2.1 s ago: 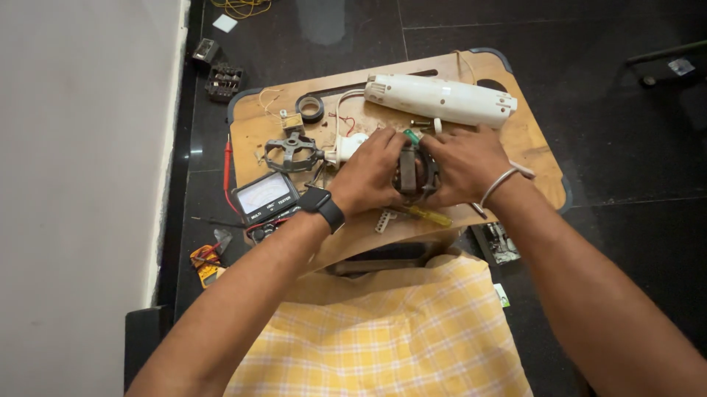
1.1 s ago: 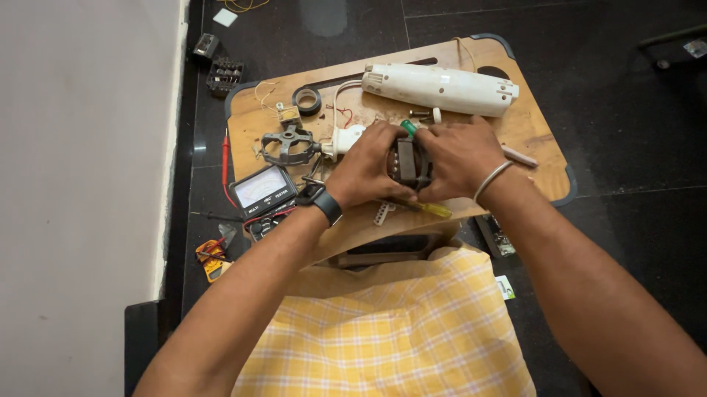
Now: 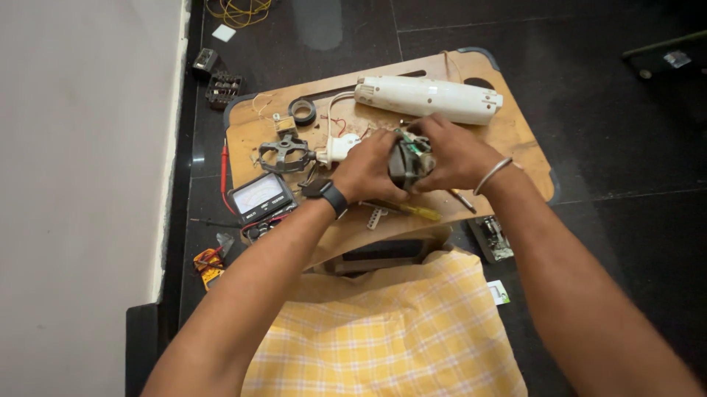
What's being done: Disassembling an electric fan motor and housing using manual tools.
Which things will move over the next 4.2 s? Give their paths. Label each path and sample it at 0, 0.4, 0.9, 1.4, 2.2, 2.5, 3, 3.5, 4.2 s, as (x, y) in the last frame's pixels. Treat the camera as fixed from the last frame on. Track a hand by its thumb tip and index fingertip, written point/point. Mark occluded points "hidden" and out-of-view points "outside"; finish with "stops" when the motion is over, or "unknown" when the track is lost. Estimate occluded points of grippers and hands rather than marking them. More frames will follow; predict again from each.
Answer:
fan motor stator with white gearbox and wires: (410, 161) (389, 139) (371, 140) (340, 153) (348, 160) (341, 157) (335, 151) (339, 152) (339, 155)
left hand: (405, 198)/(400, 138) (394, 169)/(385, 107) (375, 176)/(363, 108) (359, 186)/(325, 127) (351, 196)/(331, 128) (349, 190)/(326, 129) (345, 184)/(319, 125) (349, 184)/(319, 126) (347, 188)/(326, 129)
right hand: (418, 192)/(417, 134) (436, 151)/(430, 132) (447, 130)/(448, 124) (358, 184)/(354, 140) (394, 153)/(392, 142) (396, 140)/(394, 130) (426, 133)/(417, 125) (365, 166)/(368, 125) (383, 137)/(389, 132)

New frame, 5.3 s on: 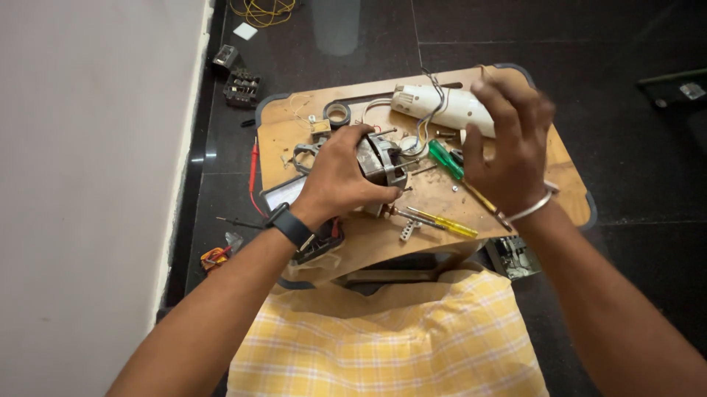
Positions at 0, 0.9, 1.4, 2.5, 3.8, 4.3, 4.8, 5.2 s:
fan motor stator with white gearbox and wires: (383, 160) (375, 138) (367, 135) (384, 157) (372, 142) (384, 153) stops
long thin motor bolt: (424, 170) (412, 174) (420, 151) hidden hidden hidden hidden hidden
left hand: (394, 192)/(368, 131) (385, 173)/(367, 109) (356, 165)/(358, 102) (381, 187)/(382, 113) (362, 181)/(362, 101) (396, 183)/(377, 112) (397, 187)/(375, 111) (391, 190)/(372, 118)
right hand: (466, 124)/(471, 98) (444, 178)/(431, 172) (426, 155)/(429, 152) (426, 170)/(412, 160) (440, 165)/(432, 155) (429, 165)/(412, 139) (412, 184)/(403, 155) (447, 156)/(434, 128)

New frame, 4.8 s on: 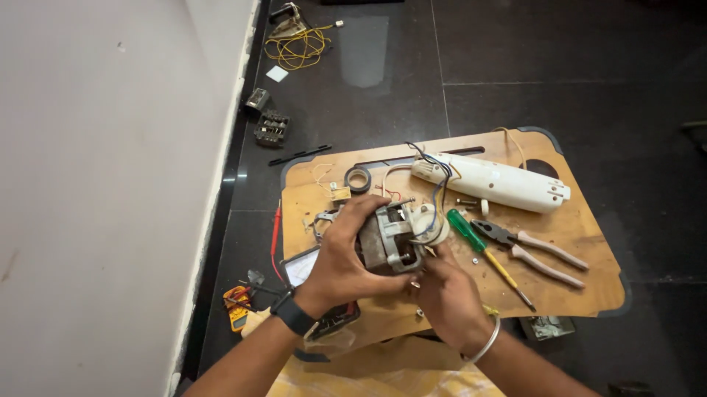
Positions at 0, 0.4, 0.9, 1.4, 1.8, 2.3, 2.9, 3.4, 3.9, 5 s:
fan motor stator with white gearbox and wires: (397, 237) (396, 240) (415, 258) (463, 239) (460, 227) (451, 229) (449, 230) (458, 225) (449, 228) (455, 223)
gray metal motor end bracket with white mount: (325, 224) (325, 224) (325, 224) (325, 224) (325, 224) (361, 237) (359, 233) (341, 228) (356, 233) (420, 237)
left hand: (409, 280)/(387, 202) (403, 278)/(385, 204) (413, 302)/(401, 210) (458, 268)/(468, 180) (419, 138)/(429, 127) (361, 258)/(367, 217) (367, 241)/(367, 213) (351, 202)/(354, 204) (349, 212)/(355, 215) (419, 199)/(426, 216)
right hand: (426, 260)/(418, 227) (462, 242)/(449, 206) (437, 226)/(418, 225) (467, 208)/(443, 206) (493, 202)/(460, 194) (476, 203)/(444, 199) (474, 204)/(449, 201) (484, 199)/(459, 190) (475, 200)/(442, 198) (475, 196)/(457, 191)

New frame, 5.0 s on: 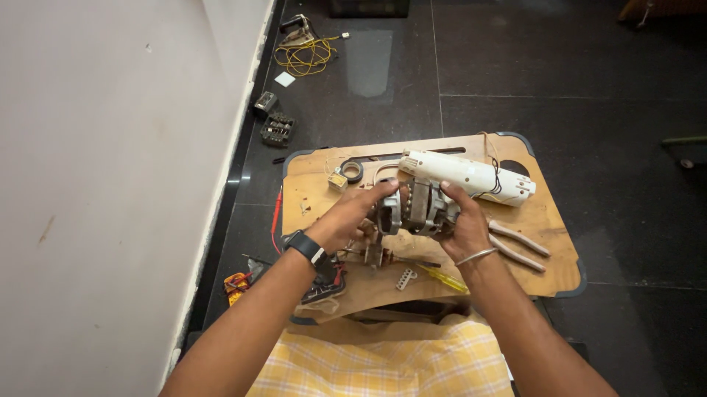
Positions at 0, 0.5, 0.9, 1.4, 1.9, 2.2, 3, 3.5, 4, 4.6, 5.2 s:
fan motor stator with white gearbox and wires: (429, 208) (423, 210) (425, 210) (422, 210) (419, 212) (408, 215) (398, 215) (397, 220) (409, 217) (401, 216) (398, 216)
gray metal motor end bracket with white mount: (389, 210) (391, 208) (394, 207) (393, 208) (390, 208) (378, 213) (355, 212) (352, 218) (352, 212) (349, 212) (345, 215)
left hand: (394, 182)/(402, 200) (402, 181)/(391, 211) (403, 186)/(394, 206) (399, 183)/(396, 207) (386, 181)/(385, 202) (376, 196)/(369, 188) (386, 233)/(369, 190) (386, 232)/(369, 195) (391, 229)/(374, 199) (389, 228)/(371, 200) (386, 234)/(374, 193)
right hand: (445, 185)/(432, 181) (440, 187)/(428, 182) (443, 186)/(431, 185) (441, 187)/(434, 185) (435, 191)/(433, 186) (425, 195)/(425, 191) (418, 206)/(417, 194) (416, 208)/(417, 195) (432, 203)/(425, 190) (426, 204)/(421, 192) (432, 199)/(416, 185)

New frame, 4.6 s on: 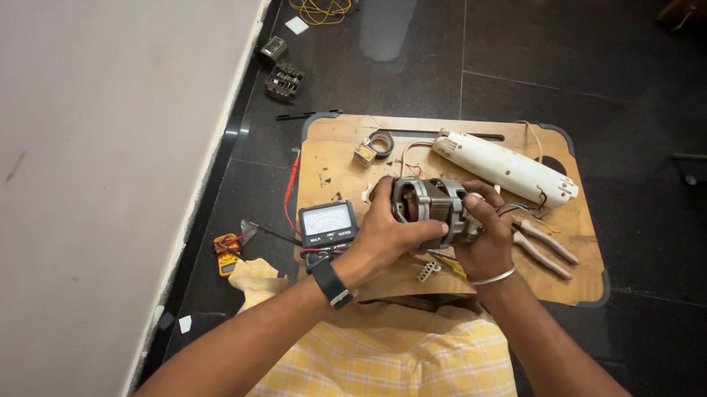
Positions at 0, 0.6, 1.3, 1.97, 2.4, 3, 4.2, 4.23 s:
gray metal motor end bracket with white mount: (410, 204) (404, 206) (406, 211) (405, 227) (412, 228) (406, 229) (404, 236) (402, 236)
left hand: (442, 226)/(415, 188) (435, 231)/(419, 181) (430, 242)/(428, 184) (398, 195)/(424, 185) (404, 193)/(426, 185) (400, 192)/(437, 189) (399, 192)/(445, 194) (398, 192)/(445, 193)
right hand: (476, 202)/(468, 187) (493, 199)/(473, 180) (460, 197)/(470, 182) (442, 204)/(454, 181) (460, 202)/(465, 180) (451, 203)/(460, 182) (453, 222)/(456, 166) (464, 216)/(461, 164)

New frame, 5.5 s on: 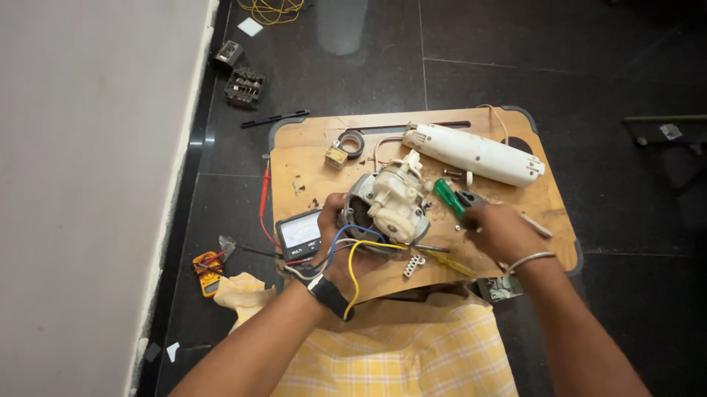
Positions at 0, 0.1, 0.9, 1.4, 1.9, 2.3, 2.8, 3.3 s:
green-handled screwdriver: (457, 208) (457, 208) (493, 169) (545, 135) (582, 127) (605, 126) (601, 126) (627, 134)
right hand: (469, 236)/(463, 224) (493, 228)/(492, 223) (517, 154)/(519, 159) (615, 116)/(609, 111) (599, 117)/(601, 90) (602, 125)/(602, 99) (592, 117)/(594, 97) (576, 121)/(608, 94)

